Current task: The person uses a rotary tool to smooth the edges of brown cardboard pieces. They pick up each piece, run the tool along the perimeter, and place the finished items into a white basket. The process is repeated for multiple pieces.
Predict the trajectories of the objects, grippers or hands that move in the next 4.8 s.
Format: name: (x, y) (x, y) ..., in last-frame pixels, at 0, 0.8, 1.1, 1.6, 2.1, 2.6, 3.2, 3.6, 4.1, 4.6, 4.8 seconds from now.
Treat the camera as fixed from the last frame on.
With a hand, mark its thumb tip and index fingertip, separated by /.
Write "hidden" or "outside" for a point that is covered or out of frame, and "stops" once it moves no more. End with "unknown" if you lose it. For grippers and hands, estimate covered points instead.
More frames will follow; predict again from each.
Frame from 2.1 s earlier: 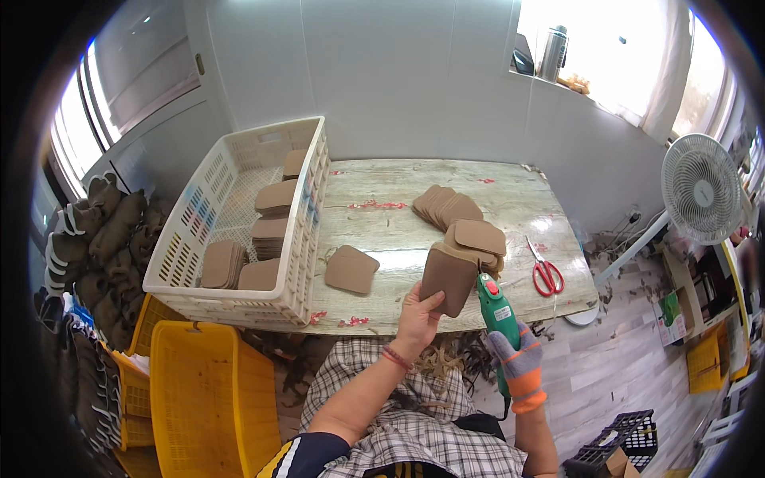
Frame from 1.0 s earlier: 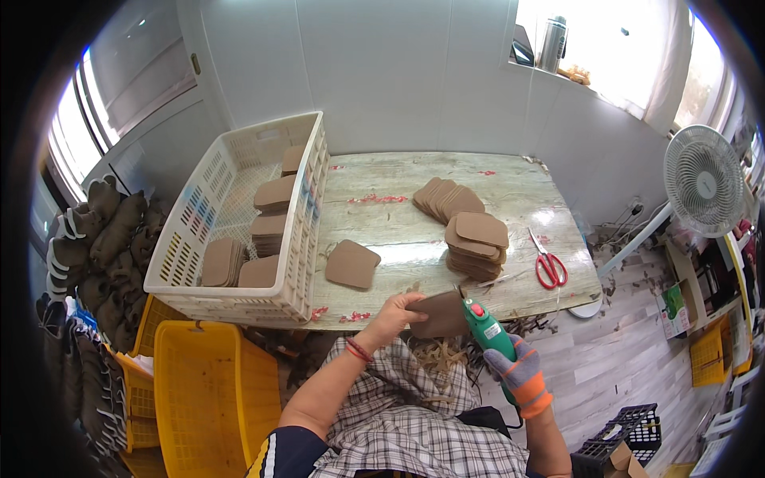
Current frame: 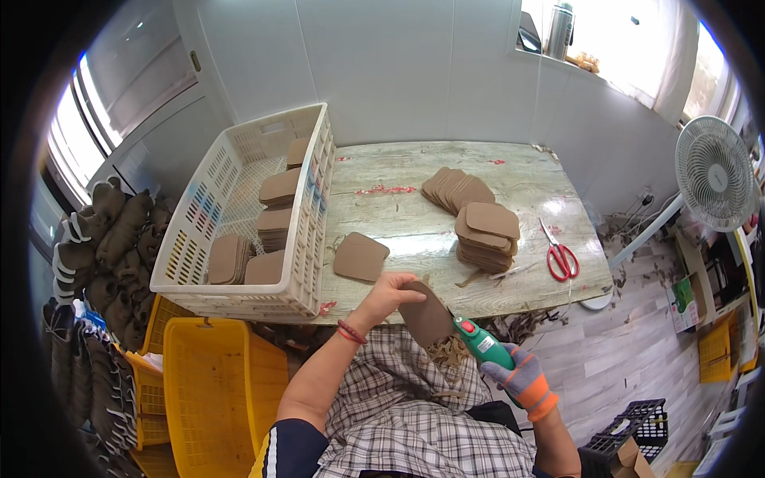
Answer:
green rotary tool: (483, 344) (475, 328) (497, 330) (499, 332) (504, 310) (499, 308) (512, 293) (517, 311) (504, 322) (498, 333) (492, 337)
brown cardboard piece: (427, 314) (409, 300) (391, 284) (363, 258) stops
brown cardboard piece: (493, 220) (493, 220) (493, 220) (496, 219) (440, 229) (444, 240) (467, 269) (457, 270) (454, 302) (431, 299) (426, 302)
left hand: (424, 297)/(425, 293) (403, 282)/(408, 270) (389, 240)/(381, 213) (483, 220)/(480, 199) (440, 246)/(434, 230) (446, 258)/(440, 243) (467, 283)/(462, 265) (445, 281)/(448, 261) (442, 308)/(450, 291) (424, 290)/(421, 280) (420, 288)/(421, 279)
right hand: (483, 367)/(491, 351) (472, 351)/(480, 336) (493, 352)/(502, 341) (494, 352)/(504, 343) (496, 331)/(506, 317) (491, 333)/(503, 319) (508, 314)/(512, 307) (512, 337)/(519, 326) (500, 347)/(510, 332) (497, 356)/(502, 343) (492, 359)/(496, 346)

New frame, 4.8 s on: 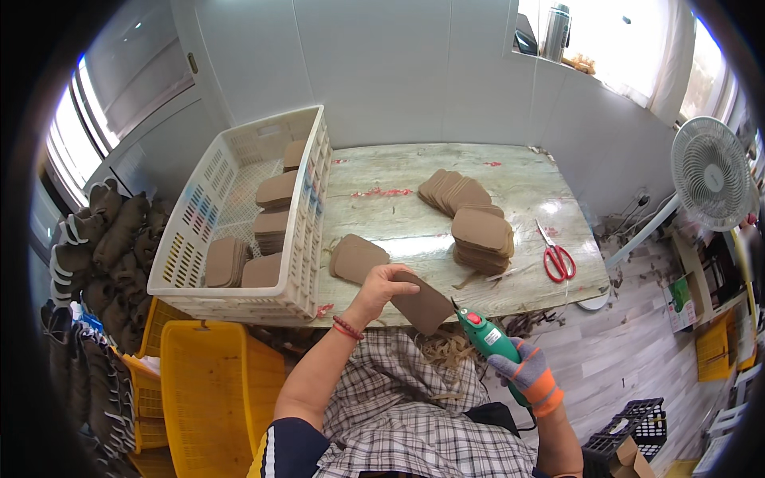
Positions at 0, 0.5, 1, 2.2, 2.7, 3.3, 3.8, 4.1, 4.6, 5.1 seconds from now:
green rotary tool: (489, 338) (482, 343) (476, 338) (502, 335) (495, 319) (493, 299) (504, 306) (502, 323) (492, 328) (487, 335)
brown cardboard piece: (423, 304) (425, 317) (435, 338) (359, 260) stops
brown cardboard piece: (480, 228) (480, 228) (480, 228) (485, 218) (430, 242) (445, 261) (452, 274) (444, 281) (444, 316) (421, 307)
left hand: (418, 290)/(418, 281) (427, 305)/(429, 297) (442, 330)/(451, 312) (462, 240)/(459, 225) (427, 253)/(420, 244) (447, 274)/(441, 258) (449, 286)/(445, 268) (433, 291)/(437, 272) (434, 323)/(446, 304) (416, 298)/(413, 290)
right hand: (490, 360)/(494, 348) (484, 364)/(489, 353) (478, 362)/(483, 347) (497, 355)/(505, 347) (489, 339)/(498, 328) (486, 322)/(494, 312) (496, 327)/(505, 314) (499, 346)/(508, 333) (489, 351)/(499, 337) (486, 357)/(492, 345)

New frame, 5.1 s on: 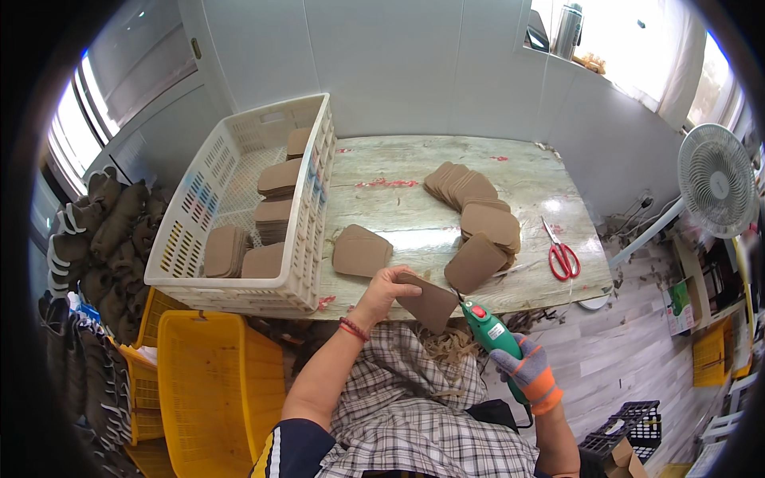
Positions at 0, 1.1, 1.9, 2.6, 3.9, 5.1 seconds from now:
green rotary tool: (493, 332) (470, 328) (510, 335) (497, 319) (504, 332) (490, 346)
brown cardboard piece: (427, 302) (430, 336) (363, 254) stops
brown cardboard piece: (476, 263) (476, 263) (475, 262) (444, 253) (449, 292) (425, 313)
left hand: (420, 293)/(418, 284) (436, 316)/(440, 308) (466, 276)/(453, 271) (444, 264)/(442, 252) (440, 298)/(448, 279) (423, 299)/(422, 291)
right hand: (491, 354)/(497, 342) (470, 352)/(478, 334) (504, 352)/(511, 343) (489, 340)/(501, 327) (501, 356)/(511, 342) (491, 364)/(494, 358)

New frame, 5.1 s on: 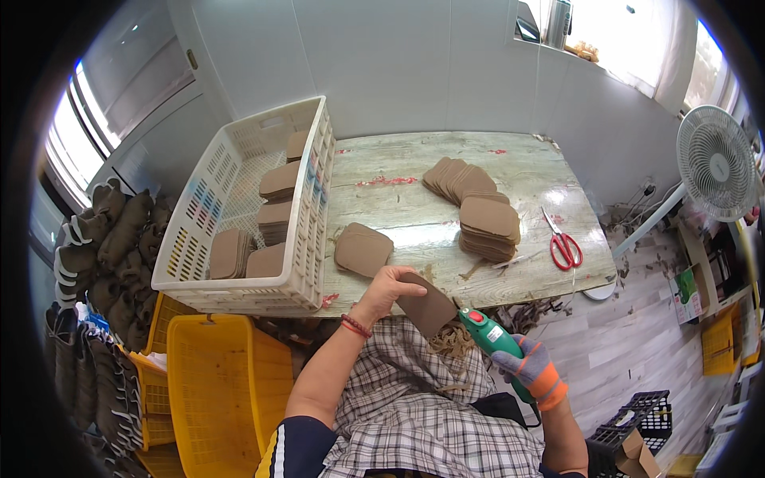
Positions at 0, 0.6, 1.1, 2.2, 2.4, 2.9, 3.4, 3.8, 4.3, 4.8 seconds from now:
green rotary tool: (493, 337) (485, 337) (475, 324) (511, 327) (516, 315) (508, 308) (514, 298) (523, 298) (517, 321) (504, 325)
brown cardboard piece: (427, 306) (438, 324) (431, 332) (363, 247) stops
brown cardboard piece: (488, 216) (488, 216) (488, 216) (480, 213) (452, 227) (451, 233) (470, 256) (473, 266) (457, 277) (457, 310)
left hand: (425, 293)/(423, 285) (443, 316)/(445, 308) (430, 309)/(435, 298) (466, 227)/(454, 221) (450, 238)/(442, 226) (454, 252)/(447, 237) (473, 271)/(468, 253) (472, 283)/(470, 262) (444, 290)/(452, 269) (446, 319)/(458, 299)
right hand: (493, 355)/(497, 349) (487, 358)/(492, 348) (479, 345)/(484, 334) (505, 344)/(512, 337) (508, 335)/(516, 325) (501, 331)/(510, 319) (506, 321)/(515, 311) (515, 322)/(523, 310) (512, 345)/(520, 330) (501, 349)/(513, 335)

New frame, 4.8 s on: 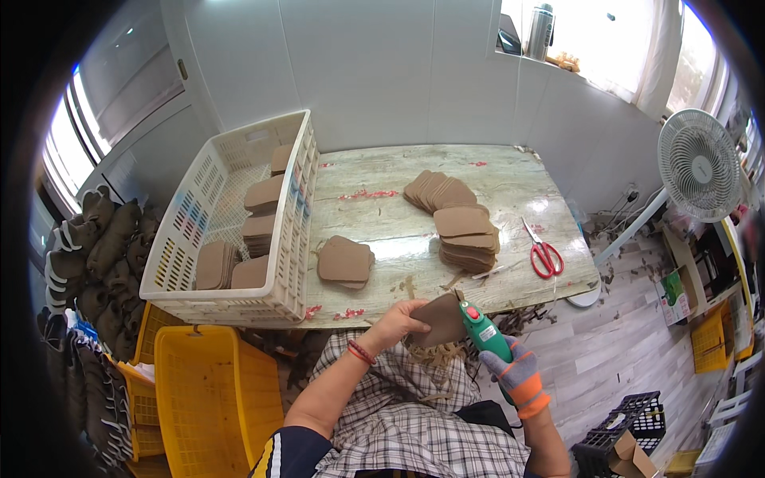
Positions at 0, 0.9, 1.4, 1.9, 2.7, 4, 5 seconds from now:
green rotary tool: (484, 333) (473, 348) (466, 348) (458, 344) (484, 341) (487, 328) (497, 354)
brown cardboard piece: (438, 320) (409, 319) (414, 335) (418, 354) (345, 260) stops
brown cardboard piece: (463, 221) (463, 221) (463, 221) (463, 221) (463, 223) (425, 272) (427, 306)
left hand: (427, 329)/(438, 310) (408, 307)/(408, 299) (419, 327)/(420, 317) (422, 344)/(434, 323) (455, 228)/(443, 212) (428, 282)/(422, 262) (416, 309)/(418, 290)
right hand: (481, 357)/(493, 343) (476, 367)/(478, 359) (467, 368)/(472, 358) (461, 362)/(464, 353) (482, 361)/(490, 353) (475, 357)/(489, 337) (493, 381)/(504, 361)

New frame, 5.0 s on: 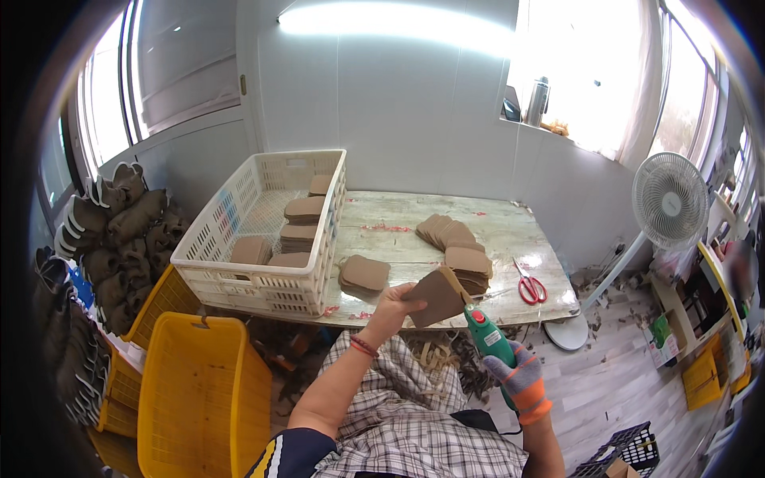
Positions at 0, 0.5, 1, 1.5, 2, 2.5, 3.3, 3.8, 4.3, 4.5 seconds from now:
green rotary tool: (489, 339) (481, 342) (479, 352) (471, 358) (462, 354) (483, 345) (487, 346) (494, 329) (498, 324) (501, 321)
brown cardboard piece: (435, 298) (433, 328) (419, 325) (416, 329) (419, 347) (370, 270) stops
brown cardboard piece: (467, 259) (467, 259) (467, 259) (467, 259) (467, 259) (467, 259) (457, 253) (451, 264) (463, 282) (467, 290)
left hand: (423, 306)/(427, 290) (426, 333)/(435, 318) (412, 321)/(410, 311) (413, 313)/(414, 309) (425, 332)/(429, 329) (357, 259)/(355, 244) (449, 266)/(440, 261) (450, 278)/(443, 264) (466, 296)/(461, 278) (469, 305)/(465, 286)
right hand: (486, 360)/(495, 349) (478, 364)/(486, 353) (480, 372)/(483, 361) (470, 378)/(476, 366) (461, 374)/(468, 361) (481, 363)/(485, 358) (483, 359)/(489, 355) (486, 346)/(495, 339) (493, 341)/(500, 334) (497, 338)/(503, 332)

